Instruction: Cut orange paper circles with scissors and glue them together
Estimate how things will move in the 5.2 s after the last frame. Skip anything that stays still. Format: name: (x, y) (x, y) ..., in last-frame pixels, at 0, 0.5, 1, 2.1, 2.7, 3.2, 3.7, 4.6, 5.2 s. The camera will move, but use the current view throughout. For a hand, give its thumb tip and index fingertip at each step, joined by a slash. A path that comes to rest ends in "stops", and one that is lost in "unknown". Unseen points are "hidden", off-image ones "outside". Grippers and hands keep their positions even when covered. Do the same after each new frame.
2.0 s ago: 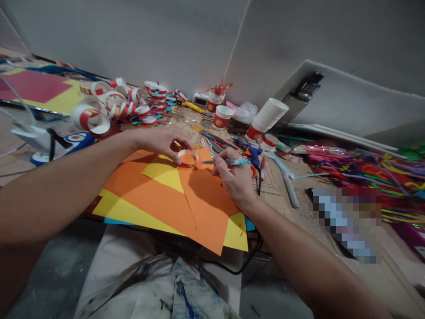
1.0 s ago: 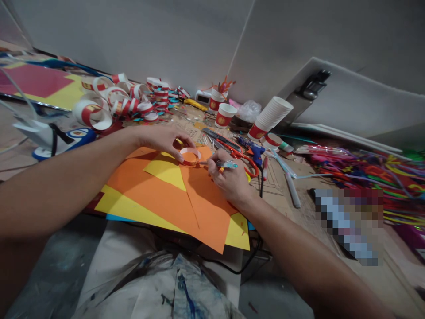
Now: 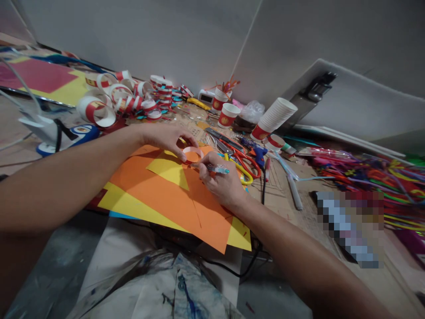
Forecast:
red and white paper cup ring: (192, 155) (192, 155) (192, 156) (185, 130) stops
pen with turquoise end: (215, 169) (208, 169) (222, 167) (233, 155) hidden hidden hidden hidden hidden
small orange paper sheet: (211, 200) (211, 200) (211, 200) (211, 200) (211, 200) (211, 200) (218, 186) (220, 66) (188, 35)
yellow-handled scissors: (235, 166) (235, 166) (235, 166) hidden hidden hidden hidden (234, 151) (242, 155)
left hand: (186, 161)/(197, 150) (186, 161)/(197, 150) (186, 160)/(197, 149) (190, 138)/(188, 128) (196, 155)/(195, 148) (199, 157)/(194, 150) (197, 157)/(195, 149) (174, 81)/(176, 77) (175, 69)/(172, 58)
right hand: (201, 164)/(201, 169) (195, 165)/(194, 169) (208, 162)/(207, 169) (228, 154)/(223, 148) (220, 159)/(224, 142) (227, 154)/(217, 144) (205, 139)/(202, 134) (239, 165)/(239, 151) (250, 165)/(252, 137)

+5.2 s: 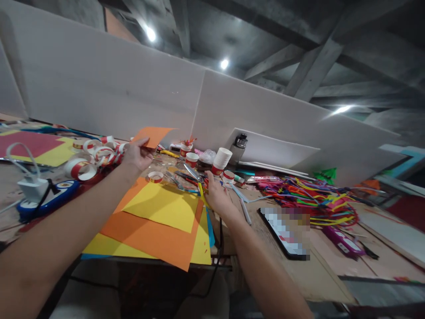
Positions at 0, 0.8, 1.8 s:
small orange paper sheet: (153, 136) (168, 144) (176, 147)
left hand: (149, 139)/(146, 134) (171, 155)/(169, 145) (177, 161)/(172, 147)

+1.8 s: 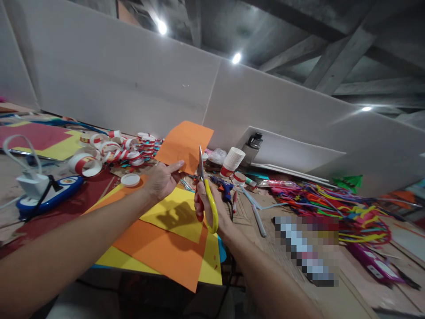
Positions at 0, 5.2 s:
small orange paper sheet: (185, 146) (197, 158)
left hand: (186, 161)/(181, 145) (193, 166)/(190, 152)

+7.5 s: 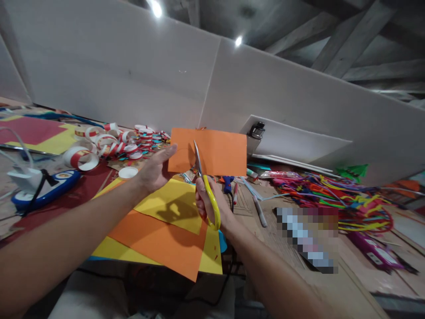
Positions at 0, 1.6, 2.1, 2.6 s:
left hand: (180, 146)/(187, 147) (190, 159)/(187, 154) stops

